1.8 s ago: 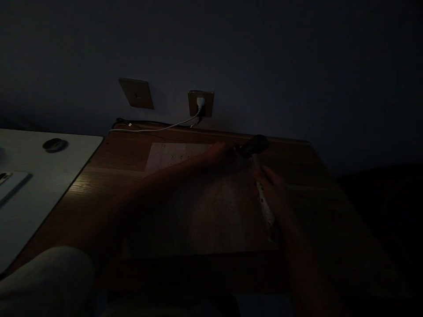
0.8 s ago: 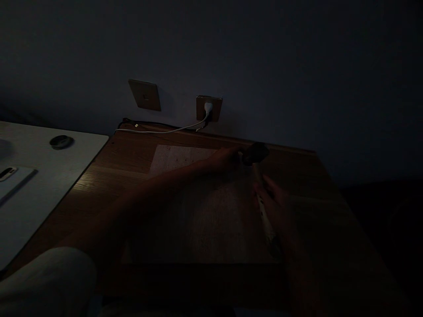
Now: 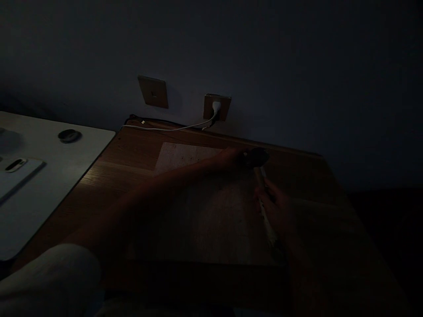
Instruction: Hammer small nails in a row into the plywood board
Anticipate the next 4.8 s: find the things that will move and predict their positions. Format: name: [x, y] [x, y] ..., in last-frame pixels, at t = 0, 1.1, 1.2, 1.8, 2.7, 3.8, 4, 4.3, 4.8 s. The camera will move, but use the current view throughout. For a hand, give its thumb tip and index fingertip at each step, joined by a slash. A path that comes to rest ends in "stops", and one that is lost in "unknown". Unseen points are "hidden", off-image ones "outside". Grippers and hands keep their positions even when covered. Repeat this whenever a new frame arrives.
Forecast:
small metal nail: hidden hidden hidden hidden [207, 153] [235, 156] stops
left hand: [242, 167]/[252, 153] [214, 188]/[220, 184] [215, 188]/[217, 187] [214, 187]/[220, 188] [200, 161]/[203, 166] [227, 161]/[235, 161] stops
right hand: [254, 185]/[253, 180] [255, 184]/[254, 185] [255, 184]/[255, 184] [254, 184]/[255, 186] [256, 184]/[256, 187] [258, 182]/[258, 187] [257, 181]/[257, 188] [256, 182]/[258, 185] [255, 174]/[257, 181]

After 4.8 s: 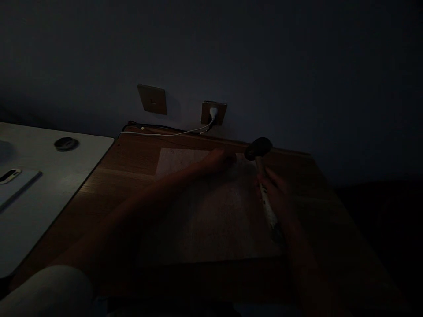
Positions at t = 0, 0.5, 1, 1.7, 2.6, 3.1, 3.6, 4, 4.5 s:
hammer with black head and pale handle: [264, 187] [251, 191] [249, 191] [250, 192] [252, 194] [246, 190] [242, 192] [243, 193] [245, 194]
small metal nail: hidden hidden hidden hidden hidden hidden hidden [196, 173] [209, 155]
left hand: [229, 164]/[234, 165] [228, 164]/[237, 152] [228, 163]/[236, 152] [206, 178]/[207, 177] [219, 164]/[223, 163] [220, 165]/[227, 158] [220, 163]/[227, 156] [199, 165]/[203, 158] [203, 163]/[208, 163]
right hand: [254, 174]/[256, 180] [243, 180]/[241, 182] [242, 182]/[239, 179] [243, 181]/[241, 180] [241, 180]/[243, 182] [236, 180]/[236, 179] [232, 182]/[232, 176] [234, 181]/[234, 176] [236, 182]/[235, 177]

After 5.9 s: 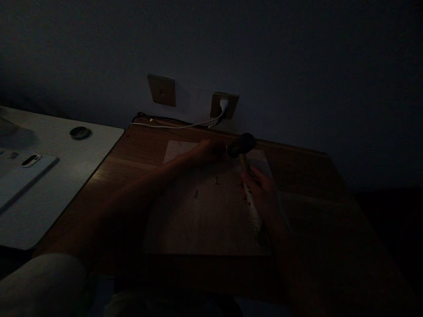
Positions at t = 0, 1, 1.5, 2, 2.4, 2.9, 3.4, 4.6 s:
hammer with black head and pale handle: [249, 185] [238, 189] [240, 189] [239, 190] [240, 190] [241, 189] [239, 188] [231, 186]
left hand: [220, 159]/[225, 154] [221, 158]/[225, 152] [202, 162]/[209, 164] [204, 169]/[204, 171] [209, 155]/[215, 155] [207, 157]/[215, 157] [208, 158]/[215, 158] [209, 158]/[218, 146]
right hand: [239, 172]/[240, 177] [230, 178]/[228, 173] [231, 177]/[229, 174] [231, 177]/[230, 174] [232, 177]/[232, 176] [232, 176]/[234, 177] [230, 177]/[231, 175] [222, 175]/[222, 170]

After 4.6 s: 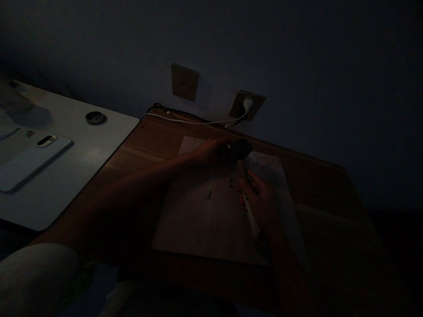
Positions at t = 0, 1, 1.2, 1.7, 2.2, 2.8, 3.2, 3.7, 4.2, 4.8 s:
hammer with black head and pale handle: [247, 190] [254, 192] [253, 192] [253, 192] [252, 193] [245, 190] [238, 187] [236, 188] [257, 185] [255, 187]
small metal nail: [231, 182] [231, 182] [231, 182] [231, 182] [231, 182] [231, 182] hidden hidden hidden [218, 155]
left hand: [223, 157]/[233, 147] [213, 160]/[215, 165] [208, 151]/[213, 156] [215, 154]/[222, 158] [217, 155]/[223, 160] [216, 157]/[225, 151] [217, 157]/[225, 149] [218, 157]/[226, 149] [229, 173]/[234, 173] [219, 158]/[224, 160]
right hand: [239, 177]/[236, 173] [248, 177]/[246, 179] [248, 177]/[245, 177] [247, 177]/[245, 179] [246, 178]/[243, 179] [238, 175]/[235, 176] [230, 175]/[230, 168] [228, 177]/[227, 170] [251, 173]/[252, 178] [251, 172]/[250, 179]

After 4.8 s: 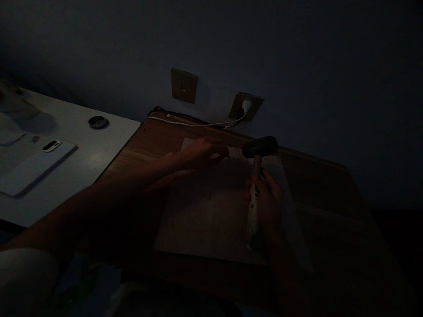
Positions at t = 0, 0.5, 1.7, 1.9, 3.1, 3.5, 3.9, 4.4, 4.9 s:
hammer with black head and pale handle: [255, 188] [249, 189] [231, 188] [231, 187] [239, 189] [237, 190] [229, 187] [223, 184] [255, 221]
small metal nail: [219, 156] [214, 150] [212, 145] [213, 145] hidden hidden hidden hidden hidden
small metal nail: [210, 195] [210, 195] [210, 195] [210, 195] [206, 149] [206, 151] [207, 150] [203, 145] [205, 151]
left hand: [219, 158]/[224, 161] [209, 155]/[212, 155] [210, 156]/[219, 141] [211, 157]/[218, 142] [202, 154]/[206, 153] [202, 155]/[204, 155] [201, 154]/[207, 149] [202, 154]/[208, 142] [205, 157]/[207, 144]
right hand: [251, 173]/[250, 179] [244, 174]/[244, 181] [221, 175]/[222, 168] [222, 175]/[222, 167] [232, 176]/[232, 175] [229, 177]/[228, 173] [218, 175]/[218, 165] [211, 172]/[212, 166] [253, 195]/[249, 205]

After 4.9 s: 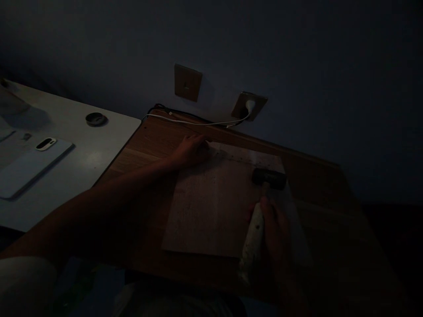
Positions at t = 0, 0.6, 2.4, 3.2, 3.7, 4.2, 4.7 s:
hammer with black head and pale handle: [259, 217] [247, 214] [340, 237] [340, 237] [238, 201] [251, 201] [257, 201]
plywood board: [235, 198] [236, 198] [327, 222] [232, 194] stops
left hand: [209, 155]/[210, 143] [182, 164]/[187, 155] [277, 238]/[290, 232] [189, 187]/[193, 180] [210, 163]/[220, 142] [214, 159]/[221, 139] [210, 142]/[214, 139]
right hand: [260, 193]/[254, 203] [247, 216]/[254, 197] [397, 263]/[405, 250] [280, 220]/[268, 204] [247, 203]/[244, 191] [258, 201]/[254, 192] [298, 130]/[290, 130]

